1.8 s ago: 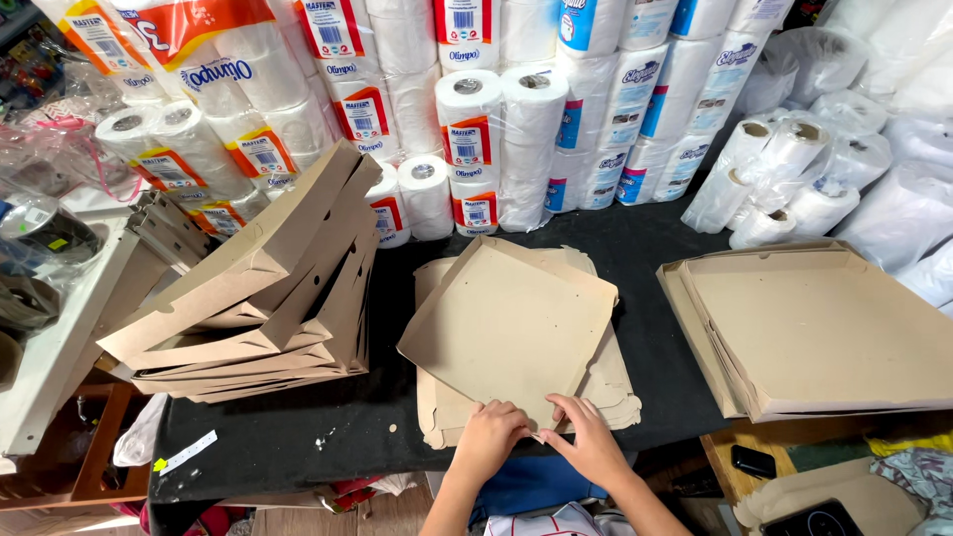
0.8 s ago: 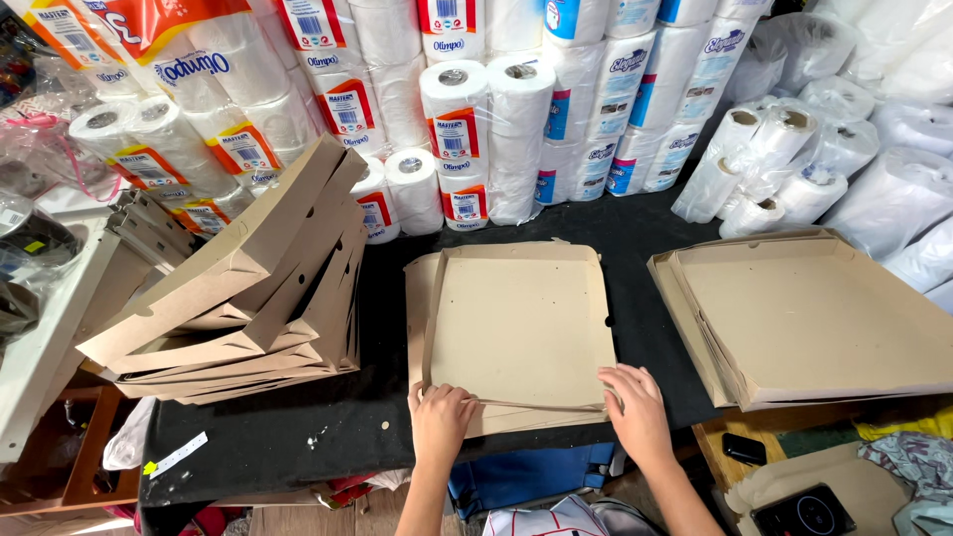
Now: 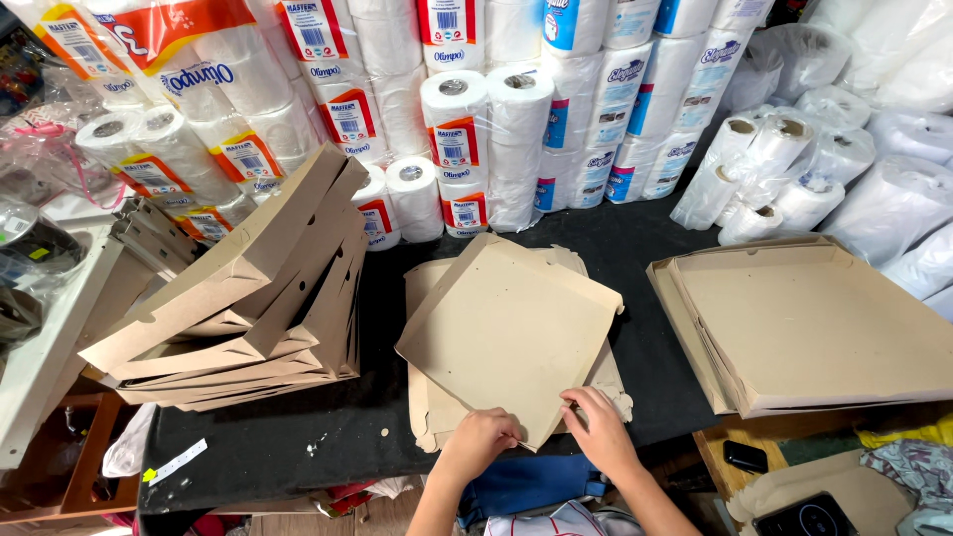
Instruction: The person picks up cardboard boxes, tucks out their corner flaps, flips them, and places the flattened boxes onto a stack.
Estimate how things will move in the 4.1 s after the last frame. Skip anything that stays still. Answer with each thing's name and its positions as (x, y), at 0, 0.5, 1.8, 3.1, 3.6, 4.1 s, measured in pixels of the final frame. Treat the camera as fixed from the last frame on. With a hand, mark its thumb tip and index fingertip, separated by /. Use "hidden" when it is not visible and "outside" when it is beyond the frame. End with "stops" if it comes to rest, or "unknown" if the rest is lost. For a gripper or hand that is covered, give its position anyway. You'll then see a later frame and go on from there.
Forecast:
brown cardboard pizza box: (509, 337) (506, 335) (514, 338) (524, 336) (523, 332) (545, 381)
left hand: (512, 440)/(518, 444) (526, 433)/(517, 433) (532, 465)/(528, 451) (453, 417)/(458, 414) (446, 406)/(451, 407) (421, 410)/(422, 424)
right hand: (561, 407)/(561, 398) (556, 416)/(554, 415) (566, 406)/(564, 403) (623, 388)/(617, 385) (652, 387)/(622, 366) (638, 374)/(629, 352)

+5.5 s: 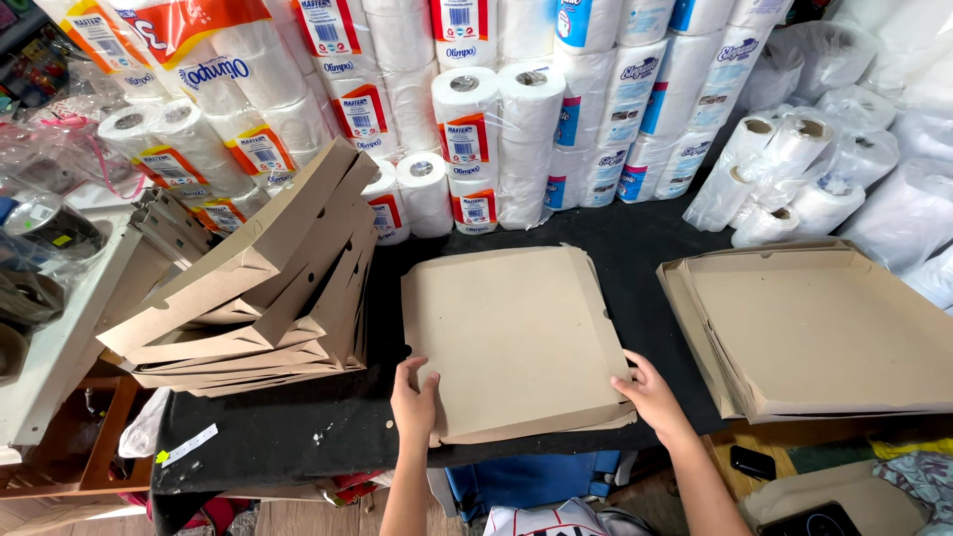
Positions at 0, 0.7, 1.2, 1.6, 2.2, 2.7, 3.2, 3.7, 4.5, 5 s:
brown cardboard pizza box: (819, 329) (819, 329) (819, 329) (842, 330) (849, 332) (710, 229) (503, 298) (484, 323) (512, 318) (518, 313)
left hand: (432, 375)/(425, 361) (522, 389)/(497, 352) (627, 416)/(629, 399) (721, 409)/(740, 379) (770, 406)/(773, 391) (716, 404)/(713, 380) (567, 383)/(572, 385) (551, 392)/(550, 393) (484, 410)/(479, 356) (507, 405)/(488, 358)
right hand: (613, 375)/(622, 350) (594, 378)/(593, 349) (634, 418)/(629, 399) (760, 406)/(782, 386) (774, 413)/(785, 417) (724, 394)/(725, 393) (594, 393)/(589, 395) (565, 403)/(560, 393) (632, 355)/(643, 334) (530, 402)/(545, 352)

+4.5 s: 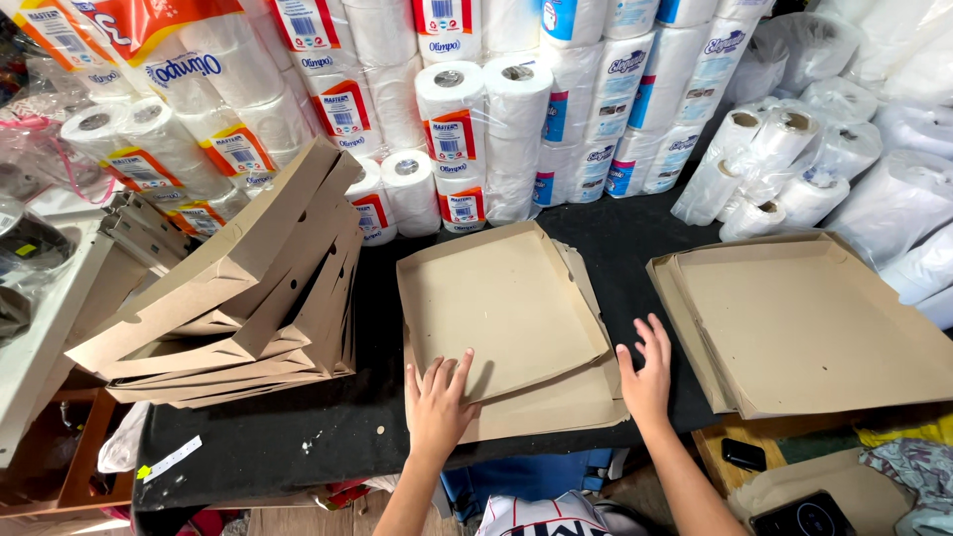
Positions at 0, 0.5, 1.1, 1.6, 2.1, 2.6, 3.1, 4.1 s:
brown cardboard pizza box: (502, 313) (508, 308) (524, 303) (525, 305) (527, 309) (514, 317) (526, 322) (536, 316)
left hand: (476, 406)/(469, 352) (499, 401)/(478, 354) (509, 410)/(516, 404) (517, 401)/(515, 399) (510, 394)/(504, 380) (488, 383)/(490, 389) (531, 412)/(521, 409) (500, 412)/(499, 412)
right hand: (622, 347)/(633, 326) (522, 397)/(536, 347) (523, 412)/(524, 409) (527, 413)/(526, 409) (552, 419)/(554, 425) (580, 409)/(580, 399) (538, 423)/(553, 362) (511, 427)/(519, 412)

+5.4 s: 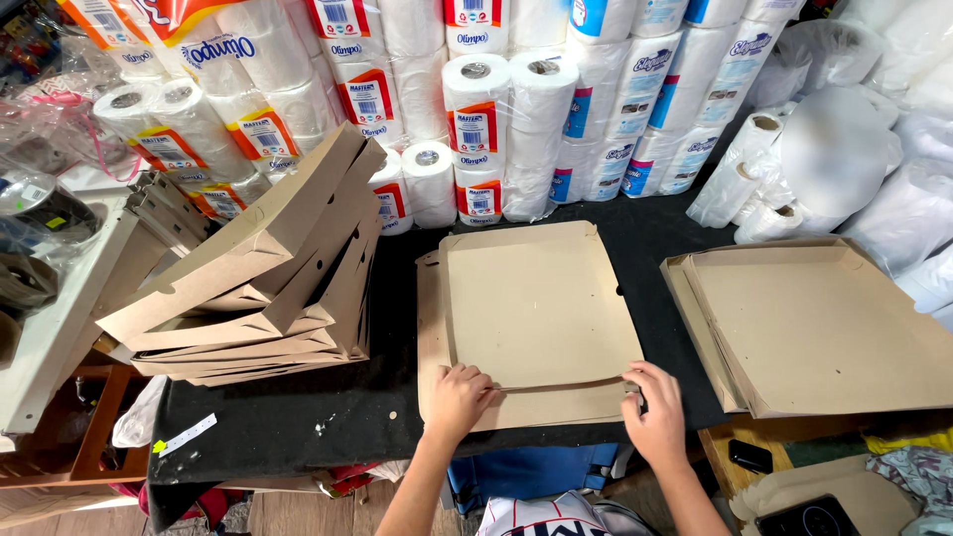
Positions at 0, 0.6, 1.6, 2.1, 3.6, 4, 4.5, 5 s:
brown cardboard pizza box: (539, 307) (556, 308) (551, 308) (549, 313) (538, 272) (512, 326) stops
left hand: (497, 388)/(487, 393) (527, 413)/(532, 411) (529, 399)/(526, 401) (533, 401)/(536, 404) (425, 395)/(422, 368) (432, 387)/(428, 410) (444, 392)/(434, 366) (534, 388)/(530, 365)
right hand: (635, 395)/(623, 378) (544, 414)/(549, 401) (540, 430)/(543, 402) (595, 401)/(586, 398) (633, 323)/(627, 299) (599, 316)/(612, 293) (581, 339)/(588, 314) (616, 355)/(622, 333)

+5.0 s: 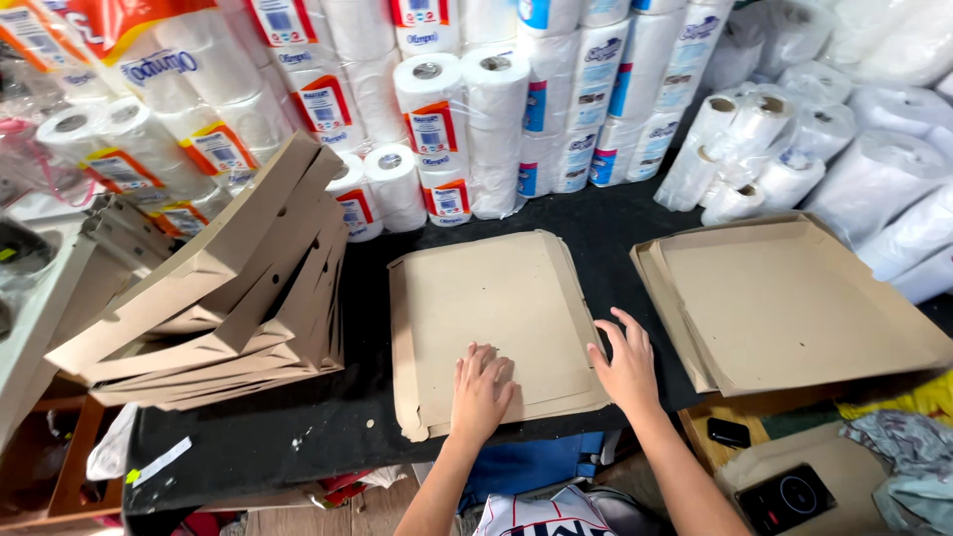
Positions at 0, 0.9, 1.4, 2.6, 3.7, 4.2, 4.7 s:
brown cardboard pizza box: (783, 302) (822, 296) (827, 297) (504, 310) (475, 319) (476, 321) (493, 314)
left hand: (513, 385)/(508, 362) (690, 391)/(711, 365) (742, 380)/(743, 380) (561, 376)/(572, 375) (551, 392)/(542, 393) (550, 397)/(546, 396) (482, 409)/(478, 388)
right hand: (592, 346)/(597, 324) (737, 391)/(745, 388) (753, 403)/(761, 404) (588, 378)/(586, 376) (566, 391)/(563, 375) (570, 395)/(574, 366) (609, 371)/(609, 345)

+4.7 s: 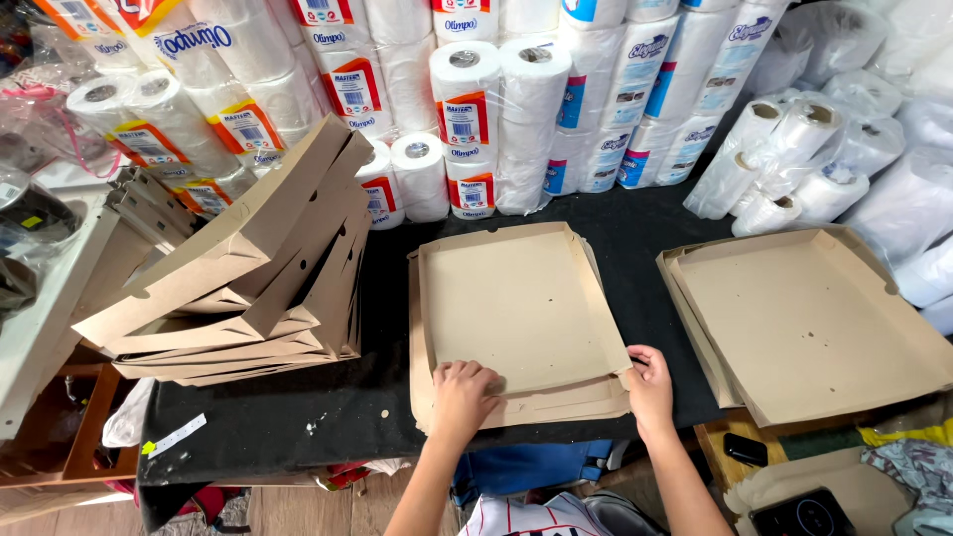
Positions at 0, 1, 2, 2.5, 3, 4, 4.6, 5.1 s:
left hand: (497, 404)/(495, 383) (447, 397)/(449, 390) (461, 398)/(452, 393) (451, 398)/(452, 397) stops
right hand: (629, 375)/(630, 348) (482, 388)/(454, 374) (446, 392)/(446, 377) (448, 389)/(450, 379) (457, 392)/(454, 382) (460, 398)/(456, 388) (457, 396)/(455, 383) (461, 393)/(454, 380)

